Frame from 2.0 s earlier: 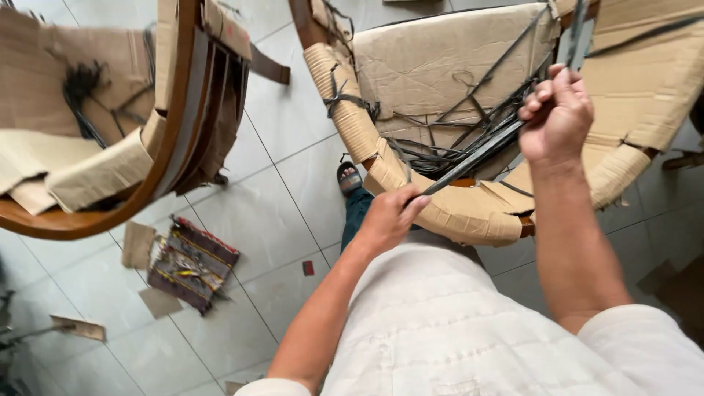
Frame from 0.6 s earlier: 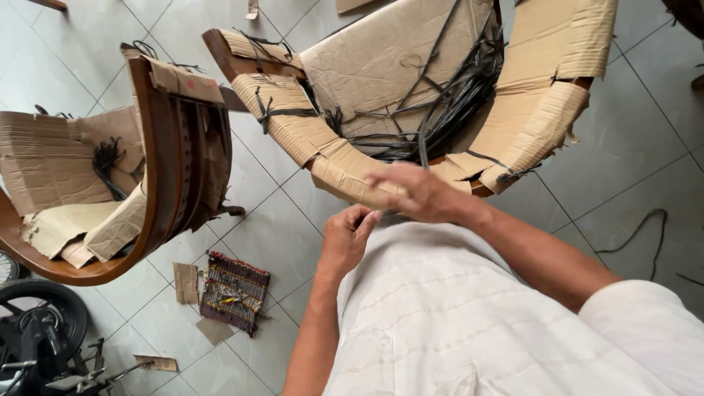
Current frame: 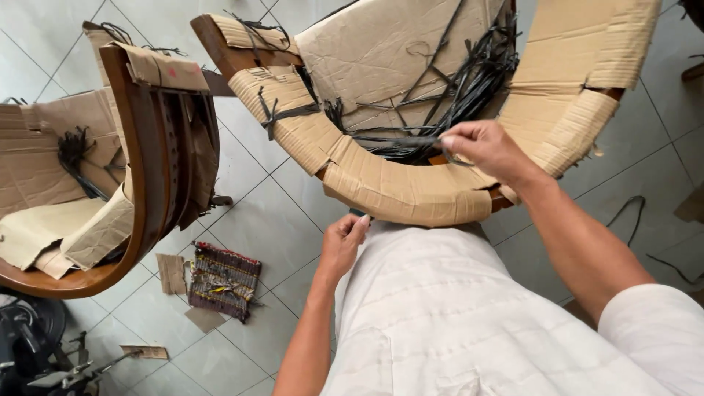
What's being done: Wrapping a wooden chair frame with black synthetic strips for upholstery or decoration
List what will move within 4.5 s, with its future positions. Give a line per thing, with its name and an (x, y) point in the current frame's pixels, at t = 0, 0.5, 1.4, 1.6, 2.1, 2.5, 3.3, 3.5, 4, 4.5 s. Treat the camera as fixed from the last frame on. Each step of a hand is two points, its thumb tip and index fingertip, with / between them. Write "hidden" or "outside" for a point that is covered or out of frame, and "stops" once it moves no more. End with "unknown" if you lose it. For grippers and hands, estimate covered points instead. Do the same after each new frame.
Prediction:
black synthetic strip: (409, 141) (371, 135) hidden hidden (356, 189) (348, 213) (345, 199) (348, 200) (350, 193) hidden
left hand: (366, 218)/(368, 231) (332, 272)/(339, 276) (350, 164)/(337, 153) (367, 158)/(364, 151) (348, 198)/(359, 202) (350, 216)/(360, 218) (341, 203)/(348, 206) (346, 201)/(351, 206) (347, 197)/(354, 205) (351, 184)/(356, 191)
right hand: (445, 144)/(437, 144) (382, 134)/(379, 136) (359, 170)/(363, 174) (369, 166)/(374, 170) (380, 144)/(387, 150) (338, 195)/(355, 172) (349, 204)/(358, 175) (349, 203)/(357, 172) (352, 194)/(360, 179) (355, 190)/(356, 184)

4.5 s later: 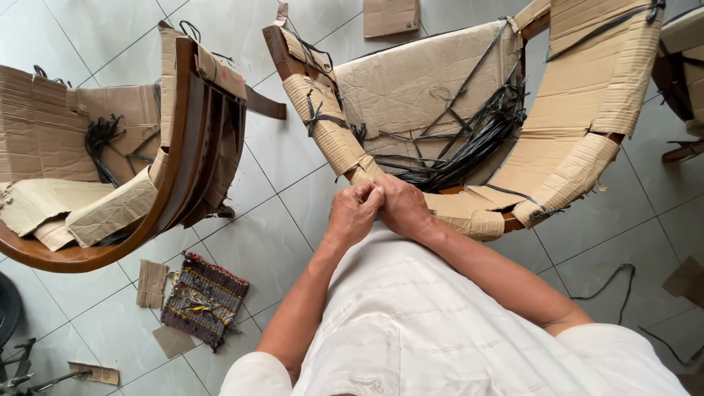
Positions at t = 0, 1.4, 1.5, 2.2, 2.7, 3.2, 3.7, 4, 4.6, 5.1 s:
black synthetic strip: hidden (407, 166) (401, 157) (381, 159) (394, 194) (389, 180) (377, 193) (377, 186) stops
left hand: (381, 188)/(383, 196) (403, 179)/(405, 181) (401, 169)/(403, 173) (387, 165)/(390, 166) (377, 206)/(379, 192) (382, 188)/(386, 189) (384, 190)/(391, 192) (375, 182)/(381, 185) (372, 178)/(375, 192) (365, 172)/(371, 188)
right hand: (380, 199)/(382, 193) (395, 201)/(391, 200) (390, 202)/(384, 204) (386, 201)/(385, 207) (391, 198)/(383, 203) (397, 204)/(393, 198) (384, 177)/(380, 167) (388, 187)/(383, 180) (378, 197)/(374, 175) (371, 195)/(366, 189)

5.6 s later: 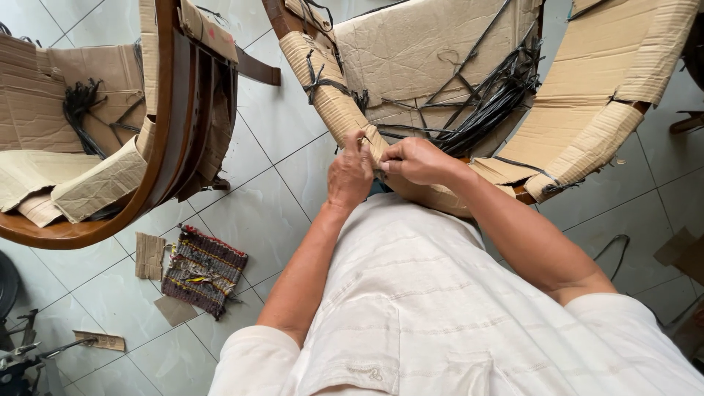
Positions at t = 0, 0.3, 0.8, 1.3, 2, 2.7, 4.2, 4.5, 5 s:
black synthetic strip: (380, 166) (380, 171) (385, 164) (385, 159) (394, 161) (388, 164) (379, 143) (369, 144) (376, 152)
left hand: (365, 146)/(365, 136) (391, 177)/(374, 182) (382, 172)/(381, 185) (375, 174)/(373, 185) (391, 166)/(394, 156) (387, 167)/(390, 164) (377, 162)/(369, 137) (377, 162)/(367, 138) (373, 162)/(373, 139)
right hand: (381, 165)/(378, 168) (383, 168)/(377, 176) (382, 163)/(382, 166) (395, 152)/(399, 153) (405, 164)/(411, 169) (387, 154)/(388, 160) (383, 150)/(385, 146) (382, 150)/(375, 147) (380, 154)/(376, 152)

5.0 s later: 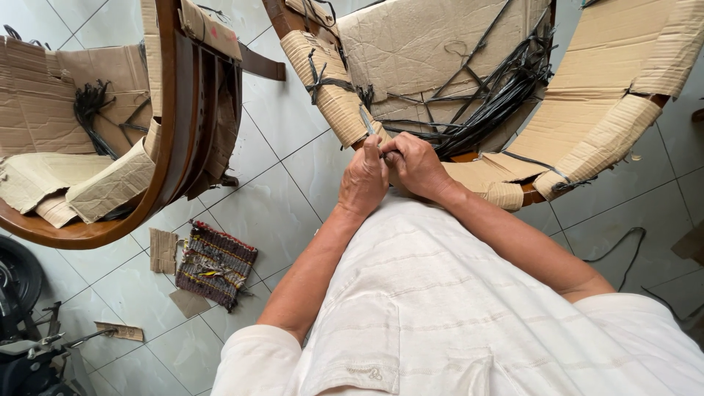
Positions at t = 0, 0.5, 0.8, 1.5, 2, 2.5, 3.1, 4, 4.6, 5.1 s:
left hand: (379, 162)/(379, 139) (377, 159)/(380, 153) (381, 161)/(381, 155) (383, 160)/(380, 159) (381, 163)/(379, 159) (387, 160)/(382, 158) (380, 161)/(380, 157) (388, 161)/(382, 158) (379, 173)/(379, 178) (384, 180)/(382, 180)
right hand: (386, 154)/(382, 152) (387, 154)/(388, 161) (389, 155)/(385, 159) (387, 155)/(386, 155) (390, 152)/(389, 155) (388, 152)/(389, 156) (387, 152)/(387, 157) (388, 153)/(390, 158) (392, 148)/(400, 154) (392, 146)/(399, 154)

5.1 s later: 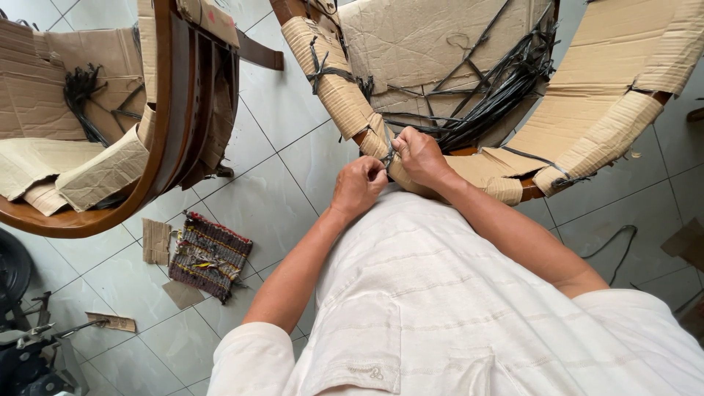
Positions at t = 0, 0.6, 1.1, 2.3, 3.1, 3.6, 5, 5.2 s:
black synthetic strip: hidden hidden hidden hidden (448, 130) (476, 64) (459, 153) (459, 144)
left hand: (385, 174)/(382, 174) (387, 175)/(381, 182) (384, 180)/(379, 187) (350, 101)/(304, 81) (344, 100)/(302, 80) (348, 99)/(304, 81) (313, 119)/(335, 128) (313, 119)/(332, 124)
right hand: (394, 139)/(401, 148) (393, 139)/(402, 148) (394, 142)/(402, 150) (441, 155)/(438, 159) (456, 129)/(454, 132) (499, 80)/(493, 55) (546, 150)/(537, 159) (569, 135)/(562, 146)

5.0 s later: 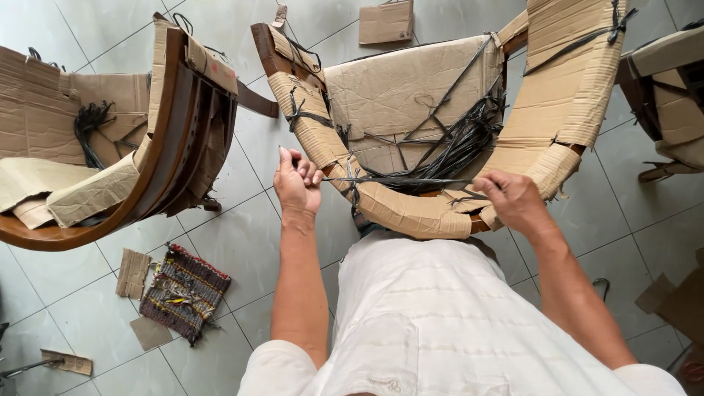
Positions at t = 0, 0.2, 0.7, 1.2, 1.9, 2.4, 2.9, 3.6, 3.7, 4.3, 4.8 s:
black synthetic strip: (405, 180) (405, 173) (408, 173) (405, 201) (446, 232) (353, 244) (283, 238) (379, 86) (383, 73) (330, 91) (313, 105)
left hand: (282, 147)/(300, 154) (282, 146)/(299, 152) (249, 155)/(262, 155) (204, 191)/(221, 188) (414, 241)/(414, 236) (327, 240)/(325, 251) (256, 244)/(258, 251) (240, 212)/(243, 222) (243, 230)/(246, 239) (250, 237)/(255, 243) (283, 166)/(288, 170)
right hand: (475, 181)/(471, 189) (494, 169)/(491, 179) (543, 175)/(546, 195) (595, 191)/(588, 212) (431, 258)/(424, 231) (366, 244)/(368, 242) (299, 234)/(301, 237) (390, 86)/(392, 93) (392, 75)/(394, 81) (336, 90)/(336, 96) (329, 100)/(328, 103)

